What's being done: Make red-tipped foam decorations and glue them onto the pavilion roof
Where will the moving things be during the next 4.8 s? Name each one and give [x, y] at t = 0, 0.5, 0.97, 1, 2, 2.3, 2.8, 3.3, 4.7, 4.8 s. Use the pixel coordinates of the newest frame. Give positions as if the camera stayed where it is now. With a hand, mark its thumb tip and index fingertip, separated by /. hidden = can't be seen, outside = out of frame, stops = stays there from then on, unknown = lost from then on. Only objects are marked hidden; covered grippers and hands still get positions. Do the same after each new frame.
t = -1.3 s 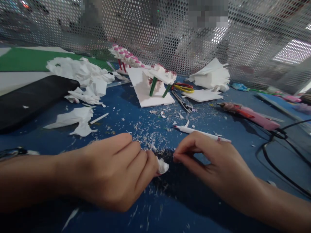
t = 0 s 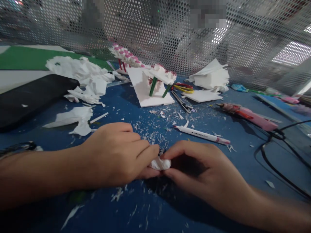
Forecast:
small white tissue wad: [161, 164] [162, 165] [162, 163] [162, 163] [163, 159] [162, 155] [163, 166] [161, 165] [163, 157] [162, 151]
left hand: [164, 165]/[148, 156] [167, 165]/[145, 165] [166, 164]/[142, 164] [166, 163]/[142, 164] [162, 159]/[145, 161] [161, 156]/[146, 157] [154, 157]/[140, 168] [156, 153]/[142, 166] [159, 152]/[146, 160] [159, 151]/[146, 159]
right hand: [165, 169]/[162, 169] [166, 168]/[163, 169] [169, 166]/[165, 164] [169, 166]/[164, 164] [171, 178]/[181, 184] [179, 177]/[192, 200] [167, 174]/[164, 170] [172, 170]/[166, 177] [177, 148]/[186, 166] [178, 146]/[189, 170]

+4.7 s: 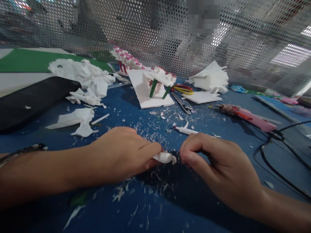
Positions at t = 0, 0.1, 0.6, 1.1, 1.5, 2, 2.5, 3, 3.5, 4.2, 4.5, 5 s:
small white tissue wad: [163, 157] [162, 151] [166, 163] [165, 167] [164, 163] [165, 158] [165, 165] [164, 165] [167, 167] [166, 170] [167, 171] [165, 168]
left hand: [160, 153]/[146, 161] [160, 151]/[147, 159] [160, 154]/[148, 165] [154, 163]/[142, 173] [151, 157]/[143, 170] [148, 156]/[144, 168] [149, 159]/[144, 169] [152, 160]/[144, 170] [151, 159]/[144, 173] [155, 162]/[148, 174] [161, 164]/[149, 176] [170, 169]/[158, 168]
right hand: [177, 149]/[186, 166] [178, 147]/[189, 170] [161, 172]/[169, 167] [164, 173]/[168, 175] [174, 168]/[165, 161] [176, 158]/[179, 167] [166, 173]/[176, 175] [172, 172]/[172, 180] [162, 181]/[168, 167] [172, 187]/[171, 172] [169, 185]/[173, 177] [177, 171]/[165, 169]

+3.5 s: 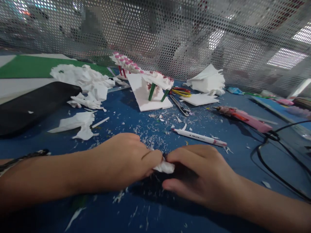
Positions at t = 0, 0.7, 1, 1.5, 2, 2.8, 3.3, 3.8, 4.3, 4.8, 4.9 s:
small white tissue wad: [165, 168] [164, 171] [165, 172] [163, 168] [159, 162] [160, 167] [149, 161] [136, 145] [157, 161] [159, 165] [161, 165]
left hand: [150, 161]/[143, 174] [154, 164]/[147, 176] [159, 165]/[148, 178] [167, 169]/[156, 170] unknown
right hand: [160, 181]/[166, 168] [169, 187]/[168, 173] [166, 184]/[171, 177] [174, 171]/[163, 170] [165, 172]/[162, 174] [161, 177]/[157, 166] [161, 174]/[151, 161] [162, 169]/[155, 156] [166, 165]/[152, 163] [169, 167]/[162, 173] [170, 167]/[165, 173]

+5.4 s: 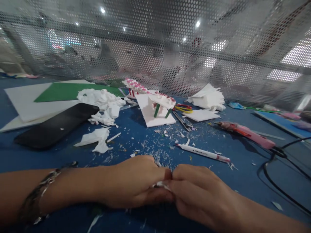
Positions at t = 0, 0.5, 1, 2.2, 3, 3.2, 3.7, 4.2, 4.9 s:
small white tissue wad: [162, 185] [160, 186] [167, 189] [169, 189] [171, 184] [171, 177] [171, 172] [168, 161] [167, 174]
left hand: [187, 200]/[160, 201] [178, 194]/[156, 199] [184, 203]/[160, 198] [182, 195]/[162, 199] [179, 188]/[166, 200] [173, 178]/[169, 186] [173, 169]/[164, 184] [172, 166]/[180, 174] [169, 182]/[165, 193]
right hand: [173, 195]/[174, 204] [179, 202]/[173, 203] [182, 193]/[176, 205] [167, 190]/[171, 205] [174, 181]/[188, 206] [173, 181]/[185, 192] [174, 178]/[172, 171] [192, 159]/[186, 158] [199, 154]/[206, 154]

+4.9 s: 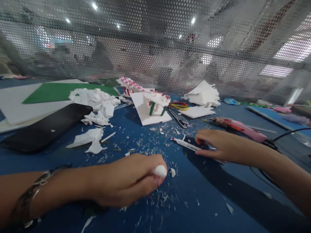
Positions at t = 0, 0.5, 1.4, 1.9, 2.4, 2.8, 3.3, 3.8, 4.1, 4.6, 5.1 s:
small white tissue wad: [160, 171] [160, 193] [148, 133] [151, 135] [152, 135] [147, 119] [155, 135] [159, 143] [157, 143] [161, 155] [158, 148]
white marker with pink ends: [195, 148] [211, 149] [212, 153] stops
scissors with red and yellow handles: [177, 106] [177, 106] [177, 106] [173, 104] [180, 113] [193, 129] [179, 165] [178, 172] [176, 169] [177, 176] [174, 169]
left hand: [161, 179]/[158, 190] [168, 203]/[150, 204] [151, 135]/[146, 148] [151, 139]/[148, 151] [153, 140]/[146, 152] [147, 126]/[143, 137] [151, 143]/[148, 157] [156, 154]/[147, 169] [156, 151]/[140, 171] [154, 167]/[147, 185] [158, 163]/[150, 174]
right hand: [194, 150]/[200, 150] [208, 149]/[218, 153] [178, 106]/[177, 103] [170, 108]/[170, 105] unknown

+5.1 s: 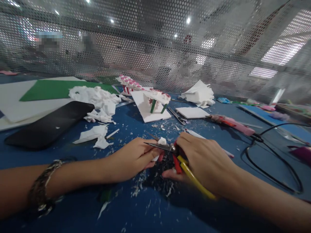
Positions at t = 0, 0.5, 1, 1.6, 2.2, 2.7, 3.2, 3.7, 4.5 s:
small white tissue wad: [162, 142] [158, 140] [157, 137] [154, 122] [154, 122] [156, 130] [158, 141] [161, 156] [161, 151]
scissors with red and yellow handles: [179, 158] [171, 157] [173, 155] [179, 144] [199, 117] [190, 94] [180, 106] stops
twisted white tissue scrap: hidden hidden hidden [146, 150] hidden hidden [126, 113] stops
left hand: [165, 153]/[158, 163] [157, 149]/[151, 162] [159, 146]/[150, 163] [148, 150]/[136, 158] [136, 125]/[140, 121] [156, 124]/[157, 123] [161, 125]/[160, 122] [161, 162]/[166, 146] [160, 154]/[164, 144]
right hand: [159, 171]/[179, 156] [150, 167]/[172, 151] [152, 168]/[180, 158] [163, 152]/[186, 151] [187, 126]/[206, 128] [191, 95]/[191, 92] [175, 98]/[175, 95] [167, 169]/[156, 158] [160, 158]/[155, 153]

